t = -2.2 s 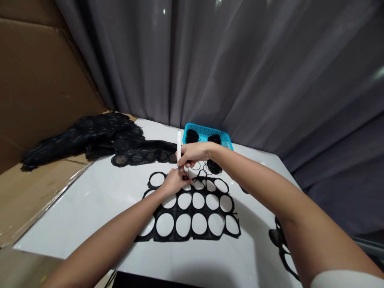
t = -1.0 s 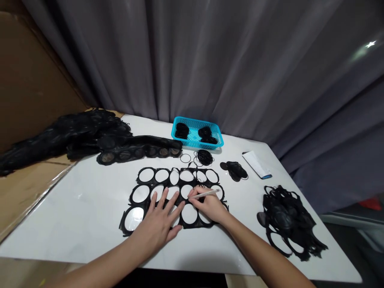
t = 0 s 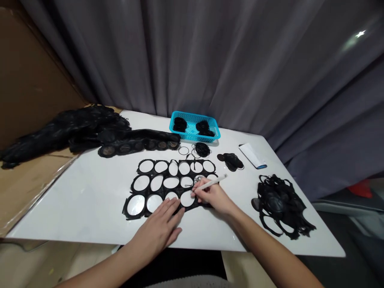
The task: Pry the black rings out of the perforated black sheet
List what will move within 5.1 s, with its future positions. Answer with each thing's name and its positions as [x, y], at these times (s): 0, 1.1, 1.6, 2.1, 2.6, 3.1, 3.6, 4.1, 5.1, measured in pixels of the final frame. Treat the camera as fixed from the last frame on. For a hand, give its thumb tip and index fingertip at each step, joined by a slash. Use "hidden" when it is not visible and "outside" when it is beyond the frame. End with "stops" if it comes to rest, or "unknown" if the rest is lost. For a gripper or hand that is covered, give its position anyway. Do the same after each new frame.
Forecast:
white pen-shaped pick tool: [209, 184] [201, 215] [230, 165] [211, 177] [191, 205] [190, 208] [189, 204] [199, 160] [187, 186]
bunch of thin black rings: [199, 183] [193, 196] [218, 170] [199, 182] [187, 195] [187, 197] [183, 186] [185, 165] [180, 177]
left hand: [180, 227]/[185, 210] [176, 226]/[186, 210] [180, 231]/[192, 222] [166, 226]/[173, 215] [165, 230]/[173, 215] [163, 231]/[174, 215] [160, 229]/[173, 215] [166, 213]/[171, 196] [169, 213]/[172, 196]
right hand: [195, 188]/[198, 191] [188, 213]/[184, 214] [218, 164]/[223, 168] [199, 179]/[203, 179] [177, 210]/[179, 216] [175, 211]/[177, 217] [183, 194]/[179, 196] [184, 163]/[191, 165] [176, 189]/[177, 194]

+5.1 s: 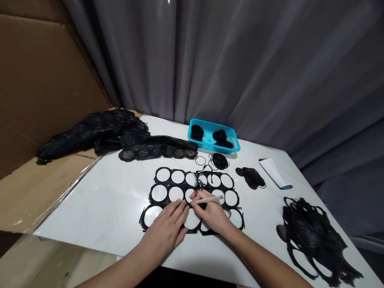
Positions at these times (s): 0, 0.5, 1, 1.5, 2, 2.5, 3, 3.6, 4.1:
white pen-shaped pick tool: [206, 200] [227, 159] [200, 166] [192, 181] [191, 182] [196, 172] [203, 161] [218, 155] [191, 198]
bunch of thin black rings: [199, 189] [218, 160] [191, 170] [187, 175] [187, 176] [191, 163] [189, 168] [202, 156] [182, 193]
left hand: [185, 226]/[189, 208] [185, 227]/[191, 210] [178, 202]/[177, 185] [177, 203]/[177, 187] [177, 203]/[177, 187] [177, 204]/[177, 188] [179, 198]/[179, 185] [180, 192]/[184, 176] [168, 222]/[173, 206]
right hand: [194, 201]/[195, 207] [218, 158]/[220, 164] [184, 169]/[192, 173] [180, 184]/[183, 188] [180, 183]/[180, 188] [197, 167]/[193, 171] [191, 163]/[191, 165] [204, 146]/[207, 148] [178, 200]/[182, 206]

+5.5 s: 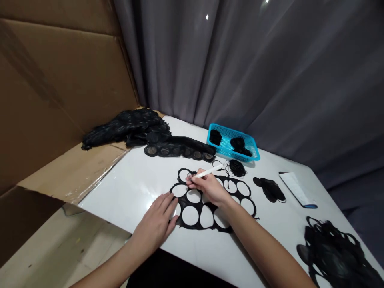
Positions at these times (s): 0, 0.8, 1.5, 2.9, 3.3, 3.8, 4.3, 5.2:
white pen-shaped pick tool: [205, 173] [191, 202] [198, 169] [232, 162] [230, 175] [225, 196] [199, 209] [205, 181]
bunch of thin black rings: [193, 177] [187, 182] [189, 171] [209, 167] [207, 182] [204, 195] [192, 199] [198, 172]
left hand: [177, 215]/[178, 200] [175, 215]/[178, 200] [183, 198]/[183, 186] [184, 189]/[186, 181] [206, 186]/[206, 168] [201, 189]/[203, 178] [171, 241]/[173, 223] [167, 242]/[172, 226]
right hand: [190, 177]/[197, 180] [184, 189]/[183, 192] [186, 173]/[191, 176] [214, 162]/[220, 169] [208, 182]/[215, 186] [219, 199]/[219, 194] [183, 214]/[186, 218] [196, 178]/[195, 185]

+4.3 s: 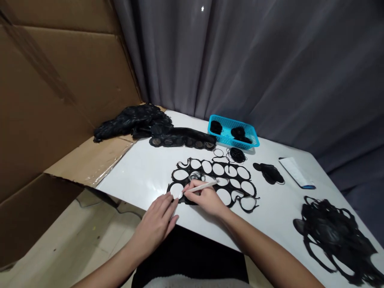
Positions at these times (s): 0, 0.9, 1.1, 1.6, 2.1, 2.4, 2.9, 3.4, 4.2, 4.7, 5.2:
white pen-shaped pick tool: [201, 187] [205, 164] [228, 150] [207, 197] [207, 203] [202, 220] [251, 169] [251, 181] [255, 173] [257, 176] [262, 179]
bunch of thin black rings: [194, 179] [199, 156] [221, 147] [197, 188] [197, 189] [195, 193] [229, 166] [231, 180] [239, 173] [240, 178] [244, 178]
single thin black ring: hidden hidden hidden hidden hidden hidden [217, 157] [217, 157] [216, 151] [214, 149] [238, 175]
left hand: [177, 216]/[178, 201] [174, 217]/[177, 204] [173, 217]/[176, 204] [185, 216]/[190, 202] [185, 217]/[191, 203] [185, 217]/[190, 204] [184, 210]/[189, 202] [207, 163]/[208, 162] [215, 152]/[212, 154] [218, 150]/[216, 153] [238, 180]/[239, 183]
right hand: [186, 192]/[189, 195] [198, 162]/[196, 168] [220, 147]/[220, 154] [195, 198]/[198, 204] [193, 201]/[195, 206] [193, 208]/[191, 211] [229, 166]/[236, 175] [237, 177]/[240, 181] [244, 167]/[244, 171] [245, 174]/[246, 176] [249, 174]/[249, 174]

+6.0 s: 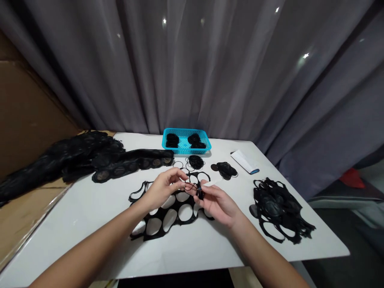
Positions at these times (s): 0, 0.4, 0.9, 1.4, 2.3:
white pen-shaped pick tool: [209, 184] [207, 181] [194, 178] [211, 199] [200, 176]
bunch of thin black rings: [199, 191] [191, 191] [182, 191] [179, 191] [182, 185]
left hand: [188, 182]/[186, 180] [187, 189]/[183, 182] [173, 198]/[186, 171] [176, 182]/[171, 164] [183, 190]/[183, 179]
right hand: [201, 186]/[202, 186] [193, 186]/[194, 185] [182, 190]/[185, 188] [190, 223]/[196, 216] [201, 172]/[201, 173]

